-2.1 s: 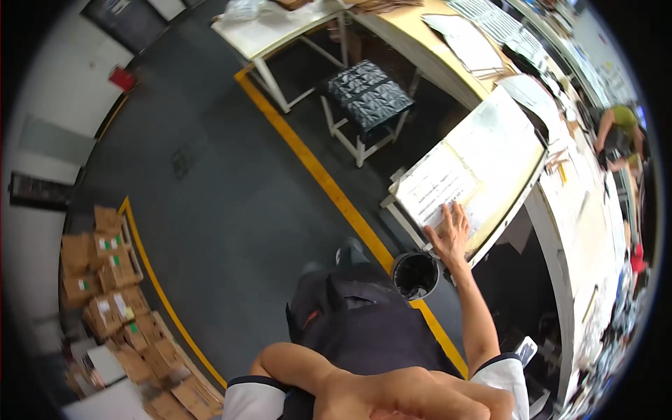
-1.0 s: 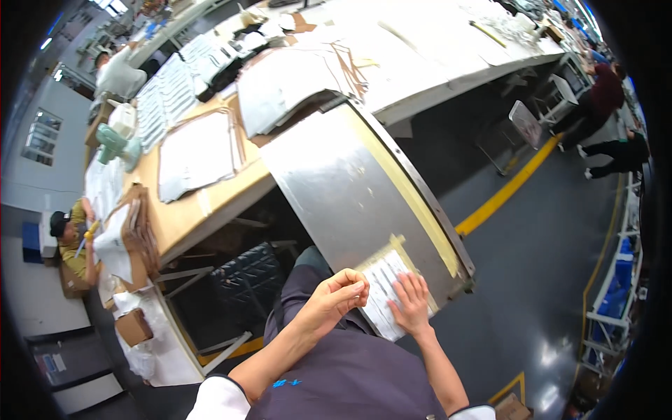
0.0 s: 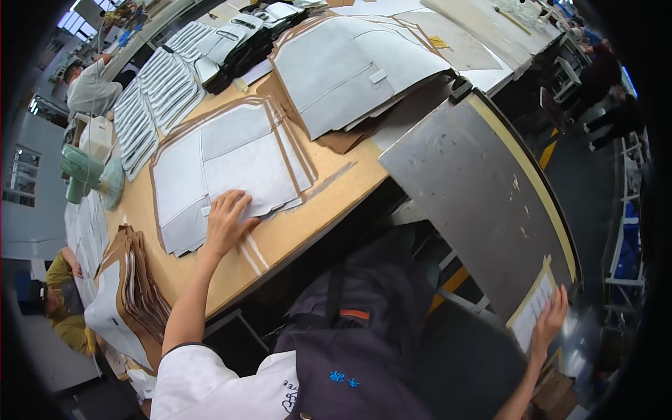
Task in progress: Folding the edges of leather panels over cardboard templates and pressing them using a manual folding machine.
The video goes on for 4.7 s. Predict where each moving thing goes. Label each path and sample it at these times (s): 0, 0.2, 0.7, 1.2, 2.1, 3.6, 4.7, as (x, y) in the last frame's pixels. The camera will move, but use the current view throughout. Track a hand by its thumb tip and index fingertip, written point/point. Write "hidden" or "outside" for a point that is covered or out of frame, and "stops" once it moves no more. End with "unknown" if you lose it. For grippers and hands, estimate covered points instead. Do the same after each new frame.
white-lined brown leather panel: (223, 175) (218, 183) (217, 182) (207, 171) (522, 246) (518, 236) (517, 236)
left hand: (253, 220)/(247, 198) (251, 222)/(245, 204) (265, 212)/(260, 207) (223, 194)/(226, 191) (551, 211)/(557, 202) (522, 199)/(532, 181) (518, 203)/(529, 176)
right hand: (547, 303)/(555, 287) (478, 266)/(484, 251) (292, 253)/(288, 242) (272, 222)/(273, 212) (559, 265)/(563, 247) (525, 222)/(543, 210) (534, 231)/(551, 223)

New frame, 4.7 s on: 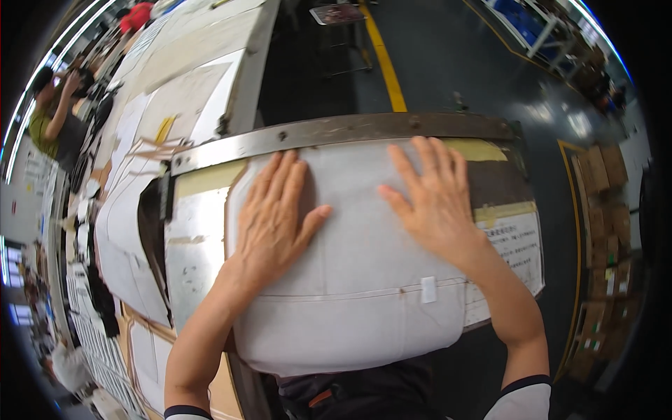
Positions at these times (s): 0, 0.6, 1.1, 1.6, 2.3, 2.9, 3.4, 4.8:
white-lined brown leather panel: (346, 254) (333, 253) (337, 257) (336, 255) (341, 288) (323, 288) (329, 286) (342, 287)
left hand: (320, 202)/(300, 156) (321, 196)/(302, 162) (316, 216)/(296, 175) (313, 210)/(298, 169) (313, 271)/(309, 234) (281, 263)/(265, 227) (268, 253)/(263, 214) (286, 250)/(314, 210)
right hand: (383, 190)/(397, 148) (394, 188)/(404, 147) (390, 209)/(403, 170) (392, 200)/(400, 164) (385, 254)/(388, 222) (289, 215)/(272, 206) (321, 222)/(294, 207) (355, 222)/(341, 212)

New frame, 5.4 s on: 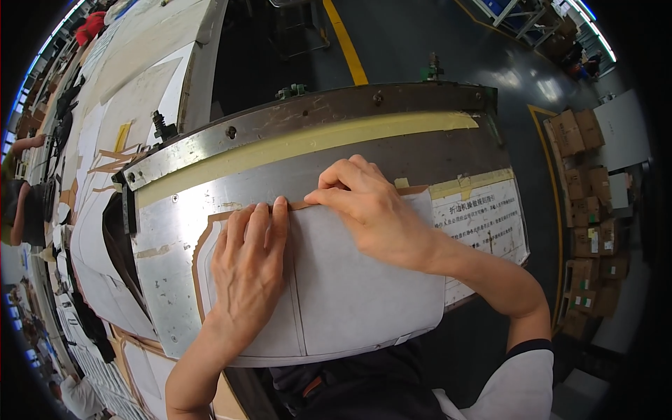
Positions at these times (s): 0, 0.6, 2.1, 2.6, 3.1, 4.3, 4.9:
white-lined brown leather panel: (323, 278) (323, 277) (330, 281) (321, 280) (317, 275) (362, 249) (332, 252)
left hand: (268, 242)/(280, 202) (268, 239)/(297, 199) (281, 239)/(287, 203) (184, 321)/(168, 306) (274, 351)/(260, 333) (296, 181)/(293, 154) (255, 199)/(245, 163)
right hand: (330, 207)/(315, 201) (334, 208)/(330, 202) (364, 220)/(356, 199) (401, 207)/(399, 180) (265, 218)/(262, 189) (438, 359)/(436, 356) (310, 224)/(301, 176)

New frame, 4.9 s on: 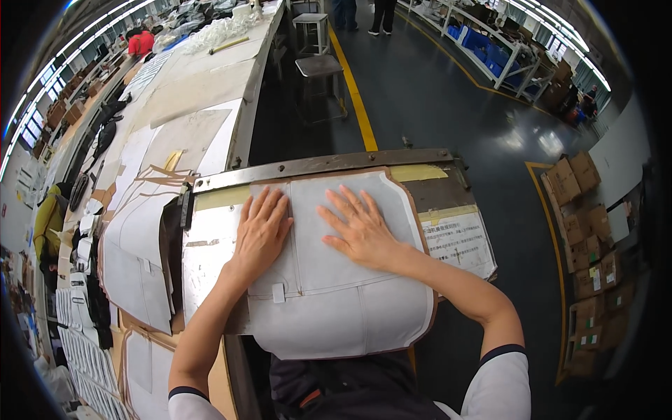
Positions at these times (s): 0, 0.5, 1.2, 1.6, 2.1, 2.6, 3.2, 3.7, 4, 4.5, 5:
white-lined brown leather panel: (338, 265) (335, 261) (344, 259) (345, 256) (338, 259) (336, 262) (333, 259) (328, 259) (324, 255) (327, 255) (325, 249)
left hand: (288, 221)/(284, 195) (292, 204)/(290, 181) (292, 207)/(282, 184) (284, 204)/(281, 183) (303, 205)/(288, 182) (307, 207)/(290, 182) (309, 205)/(285, 181) (297, 212)/(280, 189) (298, 214)/(280, 189) (297, 212)/(281, 188) (294, 222)/(282, 196)
right hand: (324, 242)/(322, 208) (309, 218)/(305, 189) (344, 208)/(352, 180) (343, 205)/(350, 177) (344, 207)/(350, 177) (330, 205)/(339, 175) (334, 207)/(341, 175) (344, 220)/(346, 183) (347, 222)/(348, 184) (346, 224)/(347, 188) (344, 229)/(349, 191)

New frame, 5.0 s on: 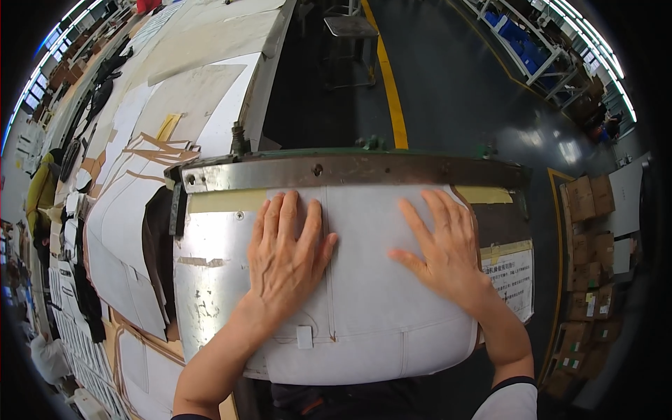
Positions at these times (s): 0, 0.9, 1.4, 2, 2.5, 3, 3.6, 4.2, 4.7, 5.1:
white-lined brown leather panel: (368, 281) (366, 292) (368, 323) (354, 329) (351, 325) (355, 327) (357, 328) (363, 328) (368, 326) (371, 327)
left hand: (328, 238)/(315, 201) (323, 229)/(314, 200) (316, 299)/(314, 275) (303, 303)/(286, 266) (296, 295)/(281, 257) (292, 285)/(283, 249) (284, 287)/(295, 251) (290, 290)/(317, 253) (305, 291)/(324, 256) (310, 290)/(333, 257)
right hand: (392, 254)/(407, 205) (397, 245)/(409, 201) (402, 302)/(411, 268) (300, 254)/(299, 249) (305, 259)/(299, 252) (315, 257)/(309, 253) (327, 258)/(328, 259) (360, 265)/(352, 253) (377, 259)/(366, 251) (376, 267)/(363, 257)

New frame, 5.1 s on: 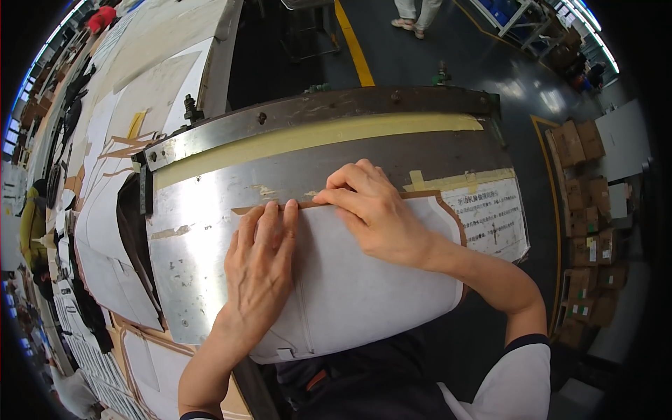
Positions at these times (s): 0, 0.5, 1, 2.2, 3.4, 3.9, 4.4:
left hand: (276, 244)/(289, 204) (270, 253)/(299, 212) (272, 254)/(307, 212) (275, 248)/(293, 205) (276, 241)/(294, 198) stops
right hand: (338, 210)/(321, 200) (314, 209)/(314, 198) (323, 209)/(318, 197) (309, 205)/(309, 196) (342, 212)/(325, 200) (337, 215)/(314, 201) (334, 212)/(315, 192)

